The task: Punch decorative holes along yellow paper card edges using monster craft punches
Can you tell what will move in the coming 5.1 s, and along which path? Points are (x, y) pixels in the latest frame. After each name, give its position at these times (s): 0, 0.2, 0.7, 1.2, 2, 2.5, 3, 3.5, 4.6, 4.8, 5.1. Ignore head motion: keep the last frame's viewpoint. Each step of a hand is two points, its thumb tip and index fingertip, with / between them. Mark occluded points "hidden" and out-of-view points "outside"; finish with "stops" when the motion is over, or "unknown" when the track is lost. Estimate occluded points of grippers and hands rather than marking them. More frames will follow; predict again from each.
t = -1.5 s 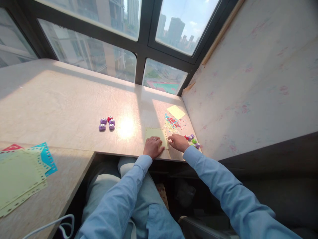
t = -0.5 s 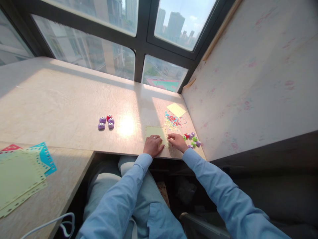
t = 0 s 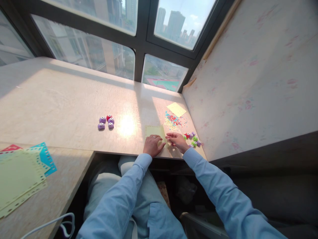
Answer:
purple monster craft punch: (101, 126) (101, 126) (101, 126) (101, 126) (101, 126) (101, 126) (101, 126) (101, 126) (140, 144) stops
red monster craft punch: hidden (168, 138) (171, 136) (180, 136) stops
left hand: (164, 143)/(162, 141) (163, 141)/(162, 140) (162, 136)/(161, 137) (161, 140)/(162, 139) (151, 140)/(155, 138) (145, 146)/(146, 143) (134, 140)/(135, 136) (104, 135)/(96, 128) (140, 146)/(140, 144) (142, 146)/(141, 144) (141, 149)/(141, 146)
right hand: (167, 140)/(167, 135) (167, 140)/(167, 135) (169, 138)/(169, 134) (170, 141)/(167, 139) (176, 141)/(172, 138) (175, 140)/(171, 137) (176, 145)/(172, 144) (170, 150)/(168, 147) (171, 145)/(171, 139) (165, 144)/(163, 140) (143, 141)/(142, 140)

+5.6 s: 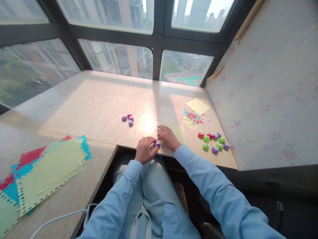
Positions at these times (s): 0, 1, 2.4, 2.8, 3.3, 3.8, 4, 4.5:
right hand: (159, 137)/(158, 138) (185, 132)/(187, 134) (189, 137)/(188, 136) (187, 138)/(186, 138) stops

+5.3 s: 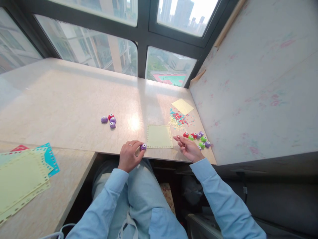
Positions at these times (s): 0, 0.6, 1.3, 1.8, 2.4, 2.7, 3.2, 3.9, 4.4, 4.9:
right hand: (179, 137)/(178, 137) (181, 131)/(182, 132) (175, 140)/(176, 138) (168, 144)/(169, 141) (170, 142)/(171, 143) (169, 142)/(170, 142) (170, 142)/(170, 142) (168, 142)/(168, 142) (165, 141)/(166, 135) (157, 147)/(155, 140)

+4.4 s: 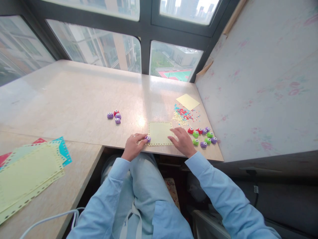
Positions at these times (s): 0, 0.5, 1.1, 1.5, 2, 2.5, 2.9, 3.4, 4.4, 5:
left hand: (146, 139)/(148, 136) (148, 142)/(149, 140) (148, 139)/(148, 136) (148, 140)/(148, 137) (148, 139)/(148, 137) (148, 140)/(148, 136) (144, 133)/(142, 137) (153, 134)/(139, 139) (151, 136)/(143, 136) (151, 137)/(148, 136)
right hand: (169, 136)/(169, 130) (160, 142)/(159, 136) (160, 142)/(159, 136) (160, 142)/(159, 136) (161, 142)/(159, 136) (161, 141)/(159, 134) (168, 134)/(166, 130) (170, 133)/(168, 131) (165, 138)/(165, 133) (165, 138)/(164, 133)

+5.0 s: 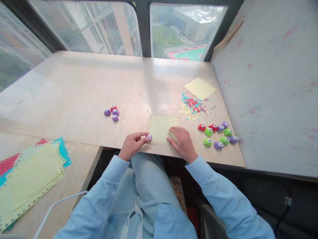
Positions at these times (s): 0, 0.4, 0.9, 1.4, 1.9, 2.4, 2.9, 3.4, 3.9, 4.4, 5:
left hand: (151, 138)/(149, 134) (149, 140)/(148, 137) (149, 138)/(149, 135) (149, 141)/(149, 138) (149, 140)/(149, 137) (145, 132)/(140, 138) (152, 131)/(140, 140) (156, 135)/(142, 141) (156, 136)/(143, 139) stops
right hand: (168, 137)/(168, 131) (168, 138)/(168, 131) (168, 138)/(168, 131) (169, 138)/(168, 132) (169, 138)/(168, 132) (178, 131)/(176, 129) (179, 130)/(177, 129) (179, 130)/(177, 130) (179, 130)/(177, 130) (178, 130)/(175, 131) (177, 131)/(173, 131)

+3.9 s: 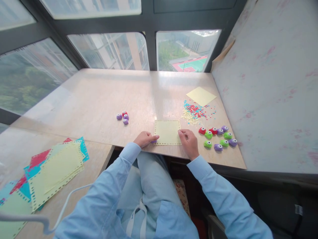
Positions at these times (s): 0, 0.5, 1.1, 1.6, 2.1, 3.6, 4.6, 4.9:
purple monster craft punch: (154, 141) (154, 141) (154, 140) (153, 141) (143, 138) (122, 130) stops
left hand: (160, 137)/(149, 140) (159, 137)/(150, 139) (161, 137)/(150, 138) (162, 136)/(150, 139) (148, 132)/(139, 135) (128, 128)/(128, 131) stops
right hand: (180, 132)/(179, 133) (179, 132)/(177, 134) (179, 133)/(176, 134) (179, 133)/(177, 134) (179, 133)/(177, 134) (147, 138)/(146, 137) (156, 125)/(157, 127) (185, 118)/(188, 118)

